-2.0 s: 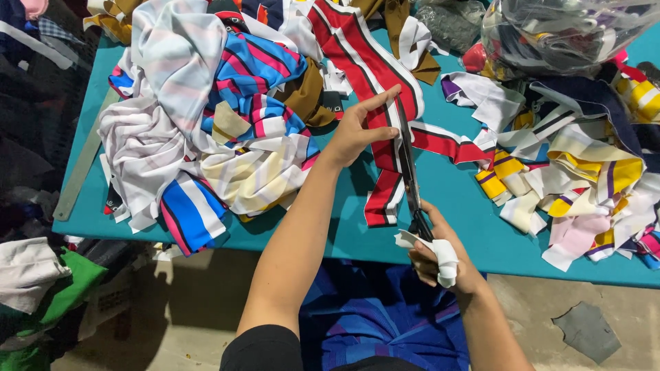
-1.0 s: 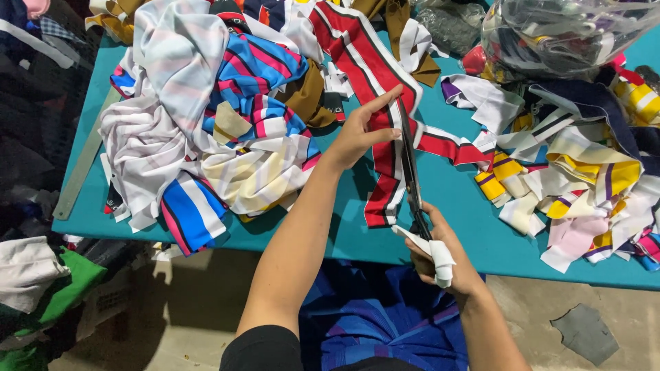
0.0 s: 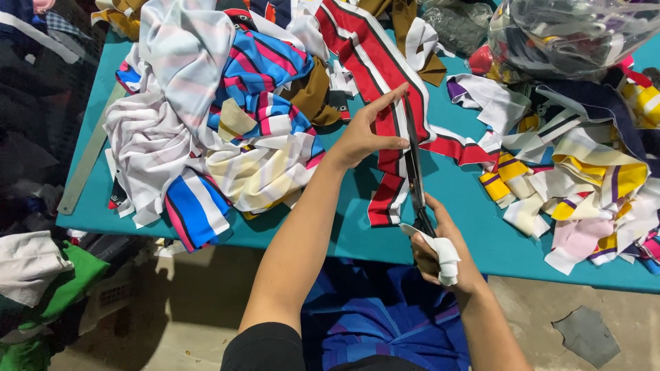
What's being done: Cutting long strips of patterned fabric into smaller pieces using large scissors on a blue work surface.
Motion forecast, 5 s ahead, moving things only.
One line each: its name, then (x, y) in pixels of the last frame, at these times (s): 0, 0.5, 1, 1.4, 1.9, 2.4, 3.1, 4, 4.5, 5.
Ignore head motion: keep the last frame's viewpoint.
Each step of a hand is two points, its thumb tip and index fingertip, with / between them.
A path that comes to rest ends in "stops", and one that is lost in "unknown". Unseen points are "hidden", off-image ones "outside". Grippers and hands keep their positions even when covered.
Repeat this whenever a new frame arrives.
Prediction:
large black scissors with cloth-wrapped handle: (416, 180) (411, 184) (413, 183) (411, 180) (412, 179) (412, 180) (412, 184) (421, 198) (419, 191) (417, 189)
red, white and black striped fabric strip: (397, 113) (393, 111) (394, 114) (393, 115) (393, 116) (393, 118) (394, 118) (402, 130) stops
left hand: (409, 148)/(403, 86) (401, 118)/(400, 88) (405, 134)/(403, 88) (405, 139)/(401, 85) (407, 142)/(400, 83) (408, 149)/(403, 88) (408, 134)/(408, 91) (409, 160)/(412, 103) (412, 161)/(405, 97) (411, 163)/(401, 98)
right hand: (416, 231)/(415, 195) (414, 233)/(412, 198) (415, 233)/(413, 197) (420, 231)/(415, 192) (424, 229)/(414, 190) (417, 231)/(413, 196) (414, 238)/(413, 201) (426, 250)/(420, 211) (421, 239)/(416, 204) (416, 237)/(416, 203)

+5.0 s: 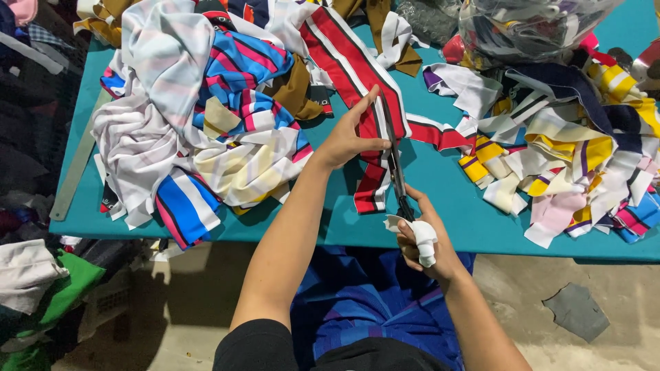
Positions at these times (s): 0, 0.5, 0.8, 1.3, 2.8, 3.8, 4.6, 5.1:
large black scissors with cloth-wrapped handle: (397, 174) (397, 173) (396, 171) (444, 207) (425, 82) (421, 88) (400, 103) (452, 79)
red, white and black striped fabric strip: (377, 120) (377, 120) (377, 119) (376, 116) (378, 135) (376, 126) (369, 131) (380, 133)
left hand: (390, 151)/(378, 89) (391, 154)/(378, 88) (392, 155)/(377, 88) (368, 103)/(380, 95) (368, 159)/(387, 128) (366, 83)/(370, 81) (368, 138)/(374, 118) (392, 131)/(389, 116)
right hand: (398, 220)/(397, 188) (399, 217)/(398, 186) (393, 217)/(397, 183) (433, 263)/(460, 207) (418, 127)/(445, 93) (432, 138)/(441, 95) (411, 147)/(421, 105) (445, 133)/(469, 94)

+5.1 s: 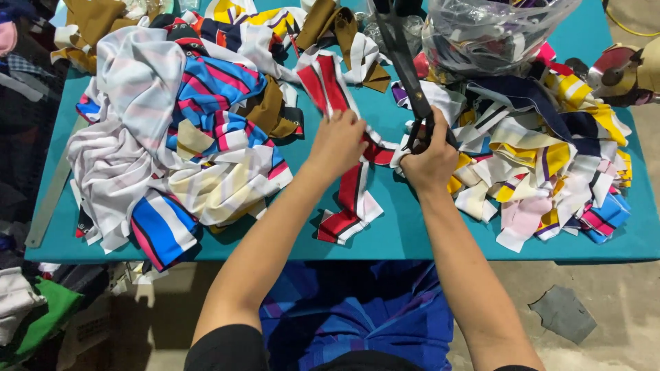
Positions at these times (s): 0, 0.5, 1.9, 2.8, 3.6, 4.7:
large black scissors with cloth-wrapped handle: (416, 95) (419, 96) (432, 92) (406, 96) stops
left hand: (365, 145)/(362, 131) (326, 75)/(316, 60) (346, 122)/(320, 131) (363, 149)/(378, 142) (355, 137)/(369, 131) (349, 129)/(363, 105)
right hand: (415, 145)/(432, 109) (413, 152)/(436, 107) (417, 140)/(442, 107) (410, 138)/(422, 108) (399, 139)/(419, 107) (402, 142)/(417, 105)

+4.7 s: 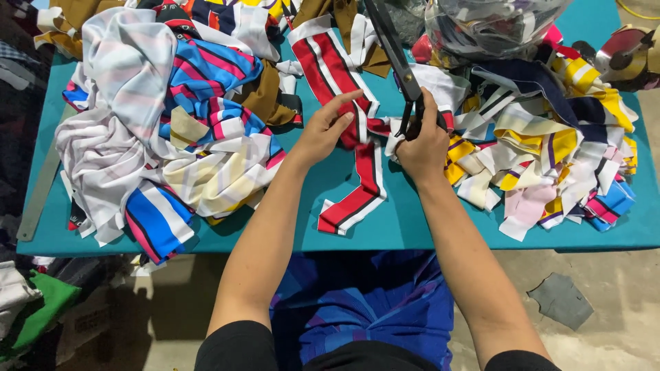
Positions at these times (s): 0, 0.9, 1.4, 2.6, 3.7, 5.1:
large black scissors with cloth-wrapped handle: (407, 79) (409, 80) (418, 81) (401, 79) (380, 168) (373, 163)
left hand: (350, 114)/(365, 89) (358, 129)/(377, 118) (347, 121)/(362, 104) (354, 127)/(364, 95) (359, 133)/(351, 85) (362, 145)/(349, 84)
right hand: (404, 128)/(421, 89) (404, 128)/(422, 90) (406, 128)/(432, 89) (395, 133)/(413, 88) (404, 209)/(398, 193) (366, 206)/(365, 192)

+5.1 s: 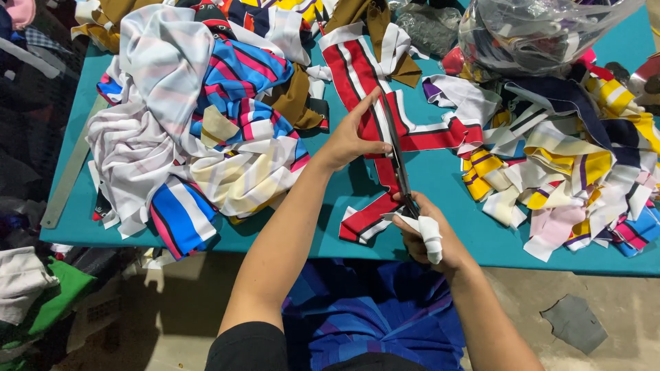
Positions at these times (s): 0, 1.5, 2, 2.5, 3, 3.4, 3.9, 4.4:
left hand: (390, 153)/(379, 92) (382, 129)/(378, 90) (387, 139)/(379, 87) (388, 142)/(378, 88) (383, 127)/(382, 92) (384, 135)/(381, 89) (389, 140)/(385, 93) (389, 145)/(383, 91)
right hand: (392, 215)/(390, 201) (405, 233)/(391, 192) (411, 227)/(402, 189) (401, 228)/(399, 188) (402, 236)/(399, 196) (405, 232)/(400, 193) (402, 230)/(398, 191) (399, 232)/(397, 191)

